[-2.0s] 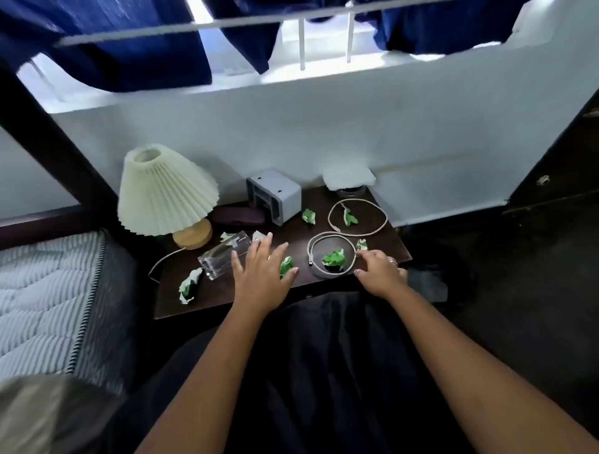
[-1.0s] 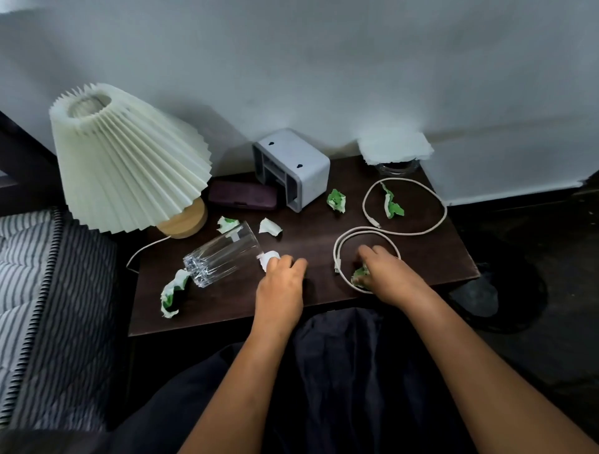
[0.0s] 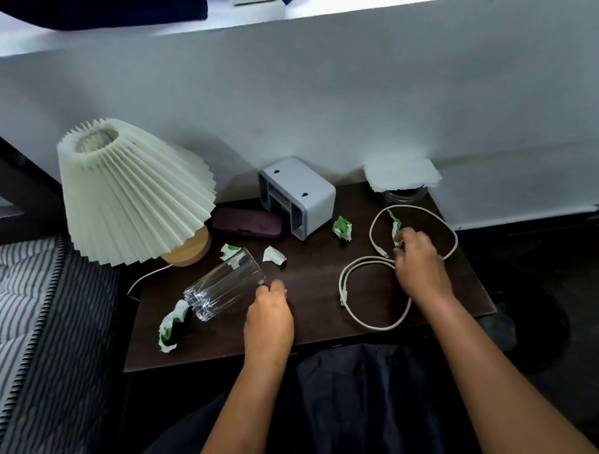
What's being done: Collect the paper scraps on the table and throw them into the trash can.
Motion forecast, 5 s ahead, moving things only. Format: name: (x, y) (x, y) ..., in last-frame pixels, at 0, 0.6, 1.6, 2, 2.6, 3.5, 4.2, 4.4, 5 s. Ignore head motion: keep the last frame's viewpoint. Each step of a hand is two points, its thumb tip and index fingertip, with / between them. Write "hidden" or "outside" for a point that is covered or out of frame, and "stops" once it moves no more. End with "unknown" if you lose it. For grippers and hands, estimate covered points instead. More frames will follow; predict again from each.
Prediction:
long green and white paper scrap: (172, 326) (172, 326) (181, 307) (179, 299) (173, 305) (191, 290) hidden hidden hidden
green and white paper scrap: (229, 252) (229, 252) (229, 252) (229, 252) (229, 252) (246, 217) hidden hidden hidden
green and white paper scrap: (397, 229) (386, 240) hidden hidden hidden hidden hidden hidden hidden
white paper scrap: (278, 286) (290, 283) hidden hidden hidden hidden hidden hidden hidden
left hand: (281, 286)/(281, 286) (292, 268)/(299, 273) (177, 314)/(164, 299) (174, 304)/(176, 298) (158, 271)/(166, 279) (183, 256)/(185, 270) (289, 242)/(291, 235) (287, 242)/(295, 229) (259, 238)/(305, 232)
right hand: (399, 249)/(397, 240) (377, 233)/(384, 245) (281, 261)/(270, 250) (272, 261)/(285, 266) (245, 239)/(212, 251) (256, 221)/(241, 221) (299, 244)/(309, 240) (294, 246)/(281, 222) (300, 224)/(284, 249)

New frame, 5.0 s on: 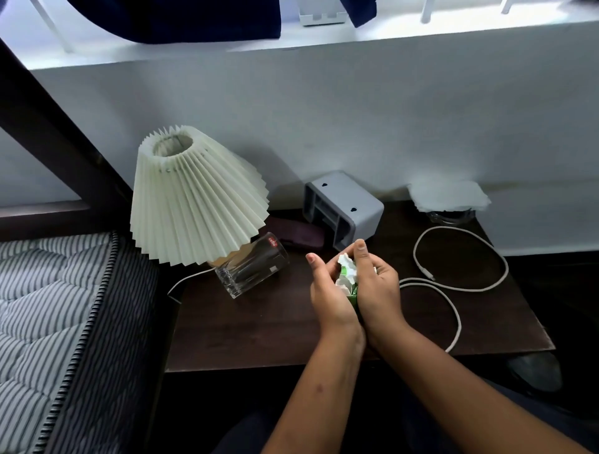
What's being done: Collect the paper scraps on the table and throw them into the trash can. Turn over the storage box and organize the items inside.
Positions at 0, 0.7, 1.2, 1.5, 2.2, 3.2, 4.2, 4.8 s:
wad of green and white paper scraps: (348, 277) (575, 262) outside outside outside hidden hidden hidden
gray storage box: (343, 208) (343, 208) (343, 208) (343, 208) (343, 208) (359, 200) (375, 214) (381, 206)
left hand: (314, 251)/(362, 249) (539, 237)/(556, 247) outside outside/(587, 332) (421, 228)/(440, 243) (300, 217)/(318, 215) (327, 222)/(340, 217) (334, 223)/(323, 214)
right hand: (357, 240)/(339, 265) (568, 244)/(545, 231) outside outside (560, 258)/(531, 251) (359, 207)/(394, 184) (394, 209)/(379, 208) (402, 202)/(389, 207)

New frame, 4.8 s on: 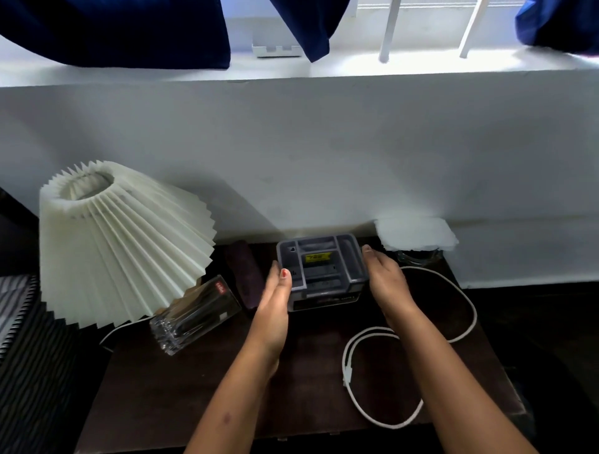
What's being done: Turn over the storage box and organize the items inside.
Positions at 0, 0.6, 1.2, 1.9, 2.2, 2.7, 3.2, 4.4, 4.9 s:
white folded tissues: (416, 234) (416, 234) (412, 234) (313, 224) (297, 261) (308, 246) (308, 242) (286, 226) (318, 214)
left hand: (286, 270)/(278, 256) (293, 275)/(286, 250) (297, 279)/(294, 252) (284, 254)/(275, 234) (282, 261)/(263, 234) (300, 267)/(293, 231) (263, 251)/(273, 224) (319, 281)/(295, 232) (326, 263)/(310, 234)
right hand: (364, 244)/(351, 248) (377, 276)/(392, 249) (375, 271)/(382, 251) (317, 213)/(325, 180) (298, 252)/(298, 212) (310, 265)/(303, 218) (298, 268)/(319, 210) (316, 239)/(309, 233) (328, 247)/(327, 236)

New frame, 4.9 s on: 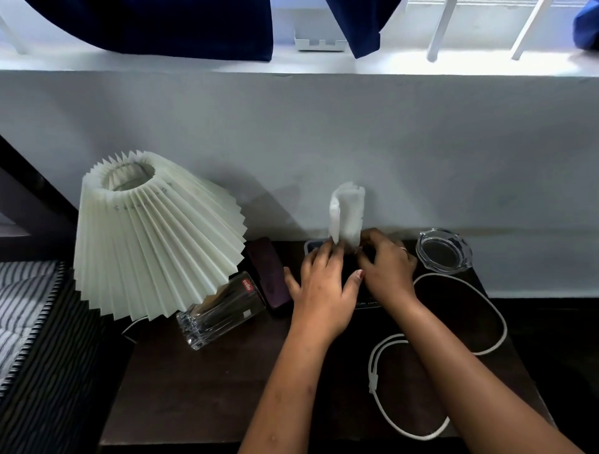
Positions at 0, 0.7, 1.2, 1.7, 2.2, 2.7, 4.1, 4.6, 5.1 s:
white folded tissues: (347, 215) (361, 225) (365, 221) (362, 218) (357, 217) (344, 225) (347, 219) (348, 226) (353, 213)
left hand: (359, 267)/(341, 235) (356, 273)/(336, 238) (358, 275)/(337, 240) (350, 272)/(333, 238) (352, 275)/(335, 237) stops
right hand: (358, 250)/(357, 238) (363, 253)/(351, 238) (362, 256)/(355, 246) (349, 257)/(331, 240) (372, 247)/(345, 231) (376, 260)/(343, 235) (380, 253)/(351, 238) (377, 257)/(352, 244) (385, 264)/(389, 228)

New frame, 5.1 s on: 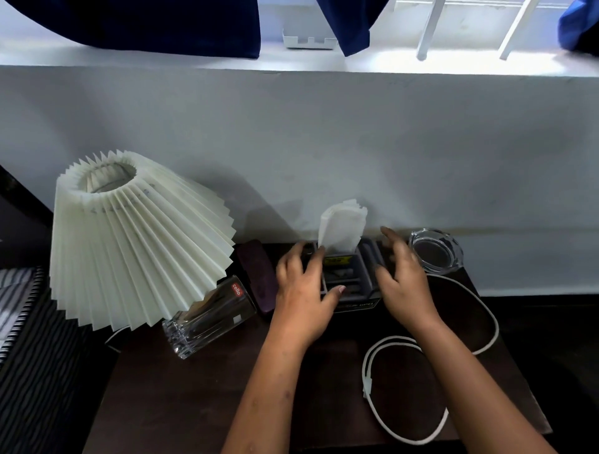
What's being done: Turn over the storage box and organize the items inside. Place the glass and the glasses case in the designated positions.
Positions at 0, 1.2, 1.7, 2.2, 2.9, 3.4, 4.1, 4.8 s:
gray storage box: (343, 275) (340, 253) stops
clear drinking glass: (209, 317) (209, 317) (209, 317) (230, 309) (239, 325) (260, 316) (390, 299) (468, 229)
left hand: (344, 282)/(323, 239) (335, 293)/(310, 248) (335, 296)/(311, 253) (241, 330)/(215, 278) (236, 333)/(211, 291) (270, 338)/(246, 297) (417, 311)/(387, 282) (473, 248)/(470, 221)
right hand: (377, 265)/(381, 229) (362, 273)/(380, 235) (361, 270)/(388, 237) (264, 337)/(252, 299) (261, 345)/(249, 320) (278, 349)/(260, 326) (379, 327)/(391, 278) (442, 243)/(477, 212)

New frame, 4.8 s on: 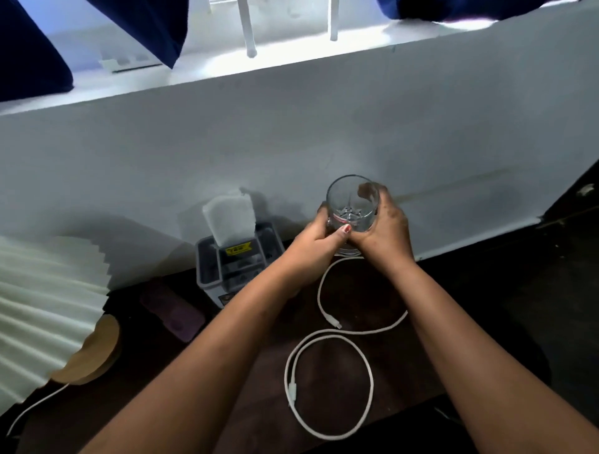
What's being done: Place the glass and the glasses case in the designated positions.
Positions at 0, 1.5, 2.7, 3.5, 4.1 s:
maroon glasses case: (172, 310) (172, 310) (163, 314) (144, 311) (139, 311)
left hand: (351, 228)/(348, 202) (170, 339)/(166, 322) (165, 336)/(159, 316) (160, 341)/(132, 321) (168, 343)/(158, 310)
right hand: (334, 228)/(360, 189) (283, 285)/(283, 259) (169, 340)/(175, 319) (164, 371)/(148, 326) (235, 265)/(239, 232)

